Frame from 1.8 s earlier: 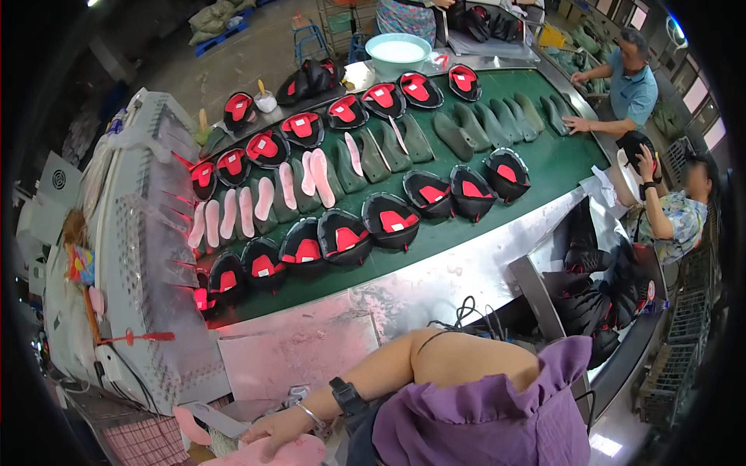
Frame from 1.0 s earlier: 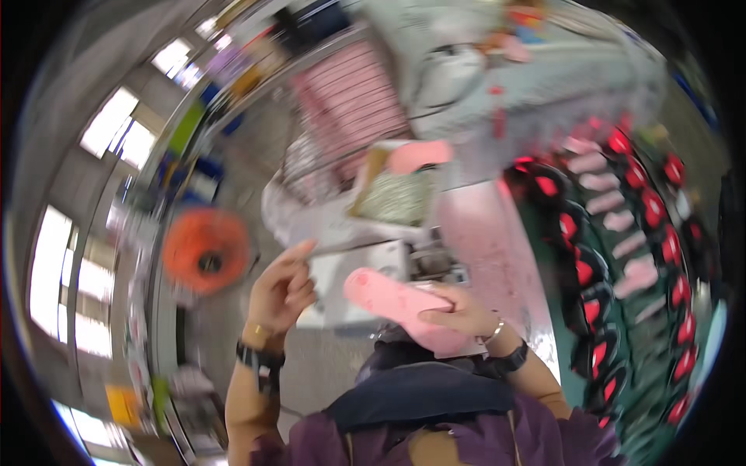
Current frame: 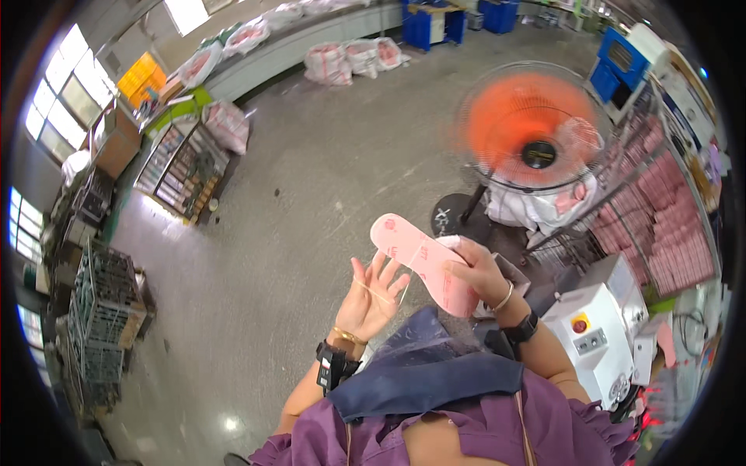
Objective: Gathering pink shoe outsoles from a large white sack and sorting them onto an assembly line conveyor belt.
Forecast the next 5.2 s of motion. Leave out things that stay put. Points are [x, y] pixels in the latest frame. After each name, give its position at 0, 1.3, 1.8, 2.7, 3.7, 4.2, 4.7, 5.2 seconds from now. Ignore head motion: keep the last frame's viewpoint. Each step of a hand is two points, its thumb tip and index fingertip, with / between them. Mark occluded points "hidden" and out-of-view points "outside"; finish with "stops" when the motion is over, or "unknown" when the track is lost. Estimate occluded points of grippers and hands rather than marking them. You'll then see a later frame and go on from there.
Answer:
thin stack of printed pink soles: [424, 262] [319, 86] [460, 98] hidden hidden hidden hidden hidden
left hand: [349, 259]/[391, 244] [304, 84]/[308, 90] [354, 61]/[358, 66] [343, 80]/[343, 83] [252, 101]/[251, 105] [219, 113]/[222, 115] [216, 129]/[219, 133] [213, 123]/[217, 125]
right hand: [446, 263]/[436, 243] [331, 82]/[328, 84] [461, 103]/[460, 102] [412, 101]/[411, 104] [286, 77]/[288, 78] [227, 105]/[226, 107] [221, 129]/[214, 132] [215, 115]/[215, 117]

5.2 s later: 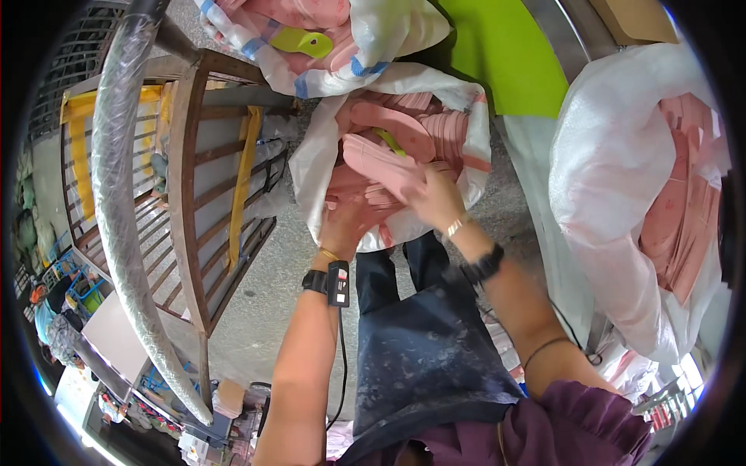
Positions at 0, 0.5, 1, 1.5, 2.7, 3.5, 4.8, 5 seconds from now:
bundle of pink soles: [385, 167] [335, 311] [351, 313] [341, 284] hidden hidden hidden hidden
bundle of pink soles: hidden hidden [408, 196] [385, 237] hidden hidden hidden hidden
bundle of pink soles: hidden hidden hidden hidden [370, 188] [370, 188] [347, 164] [342, 166]
left hand: [352, 201]/[363, 197] [325, 296]/[338, 289] [344, 300]/[356, 292] [312, 280]/[343, 258] unknown
right hand: [404, 191]/[414, 166] [390, 205]/[388, 170] [390, 213]/[386, 191] [377, 244]/[378, 192] [389, 191]/[371, 174] [382, 196]/[366, 179] [365, 174]/[340, 141] [363, 184]/[340, 139]

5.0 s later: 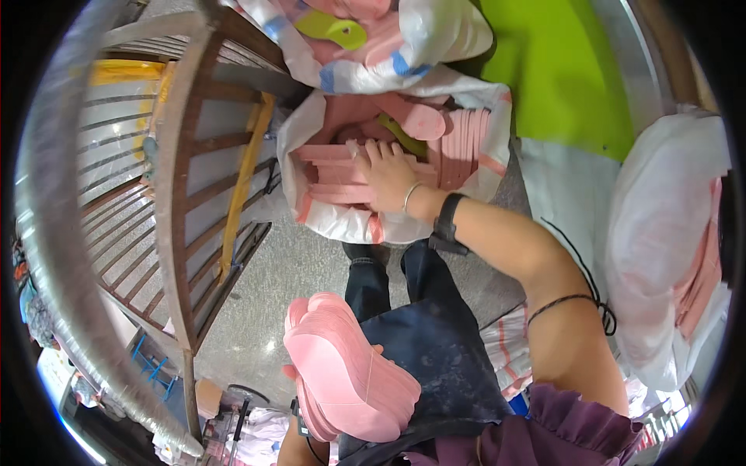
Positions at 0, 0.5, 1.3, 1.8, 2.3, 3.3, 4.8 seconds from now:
bundle of pink soles: hidden outside hidden hidden hidden hidden [135, 423]
bundle of pink soles: hidden [331, 436] hidden hidden hidden hidden [135, 418]
bundle of pink soles: [359, 172] [434, 185] outside [194, 462] [141, 414] [128, 408] [127, 412]
right hand: [376, 194]/[357, 141] [446, 217]/[486, 139] outside/[291, 465] outside/[195, 448] [135, 417]/[141, 409] [130, 411]/[126, 411] [132, 420]/[136, 417]

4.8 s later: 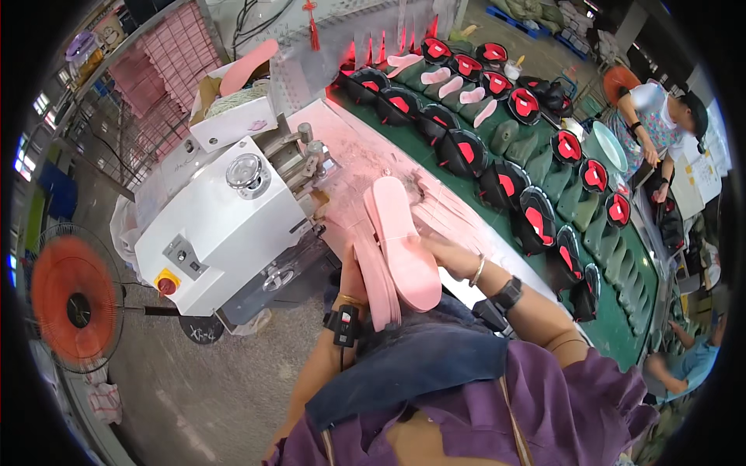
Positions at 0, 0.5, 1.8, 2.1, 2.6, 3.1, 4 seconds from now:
bundle of pink soles: [373, 274] [370, 274] [420, 210] stops
bundle of pink soles: [403, 242] [408, 229] [405, 240] [414, 241] [425, 234] [413, 236] [383, 289]
left hand: [350, 236]/[380, 230] [348, 253]/[360, 253] [367, 223]/[361, 217] [387, 219]/[381, 216] [255, 70]/[248, 72] [327, 171]/[322, 174] [369, 271]/[380, 272]
right hand: [414, 242]/[408, 231] [407, 224]/[402, 227] [418, 232]/[403, 246] [426, 232]/[407, 248] [440, 230]/[421, 243] [427, 233]/[415, 235] [403, 270]/[398, 249]

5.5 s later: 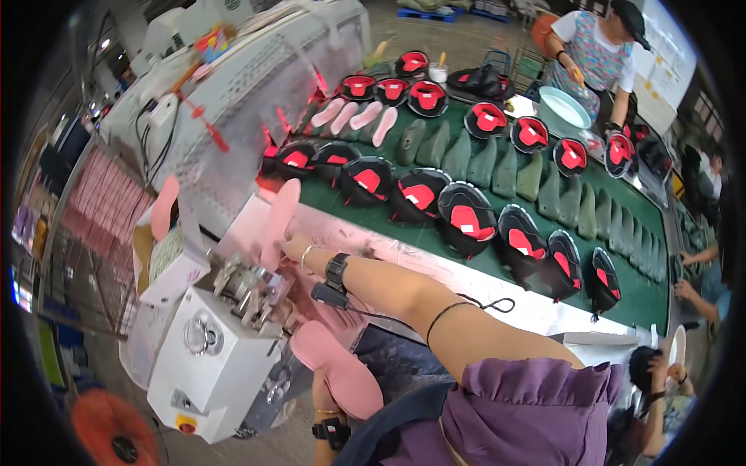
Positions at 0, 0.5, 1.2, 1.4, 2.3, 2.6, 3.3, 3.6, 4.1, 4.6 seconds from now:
bundle of pink soles: [337, 369] [337, 360] [331, 354] [342, 367] [355, 380] [349, 383] [359, 357] [356, 364] [364, 394] [368, 390]
single pink sole: [280, 221] [437, 136] [417, 125] stops
single pink sole: hidden hidden [358, 336] [346, 323] [303, 301] [280, 244] [458, 134] [444, 130] stops
left hand: [326, 366]/[346, 357] [326, 360]/[341, 347] [329, 346]/[339, 338] [333, 357]/[344, 346] [342, 378]/[349, 370] [339, 382]/[341, 374] [349, 358]/[355, 346] [347, 366]/[352, 357] [352, 390]/[372, 374] [352, 386]/[362, 377]
right hand: [278, 242]/[282, 242] [419, 156]/[426, 154] [343, 340]/[348, 328] [348, 317]/[348, 313] [314, 272]/[319, 261] [287, 264]/[294, 263] [449, 158]/[454, 149] [369, 299]/[373, 293] [317, 292]/[320, 279] [334, 272]/[346, 265]

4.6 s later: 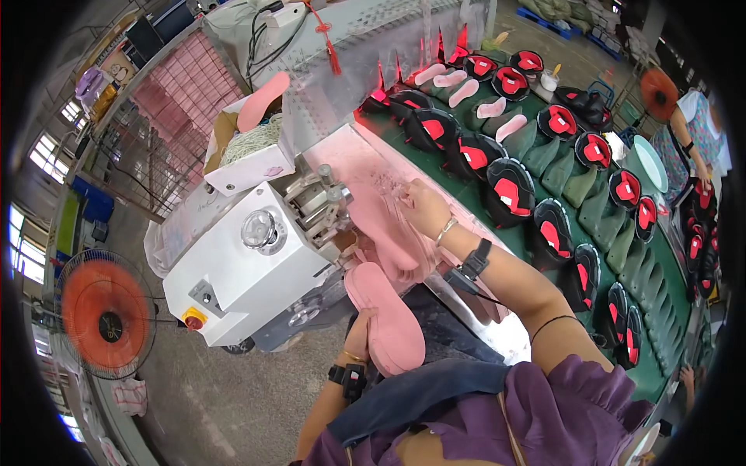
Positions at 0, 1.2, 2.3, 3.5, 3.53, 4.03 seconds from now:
bundle of pink soles: [385, 318] [391, 311] [384, 333] [403, 315] [403, 314] [385, 330]
single pink sole: [382, 227] [553, 124] stops
single pink sole: hidden hidden [371, 189] [584, 151] [578, 148] [565, 143]
single pink sole: hidden hidden [387, 333] [404, 314] [405, 314] [417, 297]
left hand: [373, 309]/[384, 305] [382, 305]/[391, 297] [375, 321]/[394, 315] [389, 319]/[400, 308] [395, 315]/[406, 305] [386, 324]/[394, 318]
right hand: [394, 205]/[405, 203] [495, 146]/[498, 136] [399, 216]/[402, 206] [543, 166]/[548, 160] [551, 163]/[556, 157] [422, 288]/[425, 286]

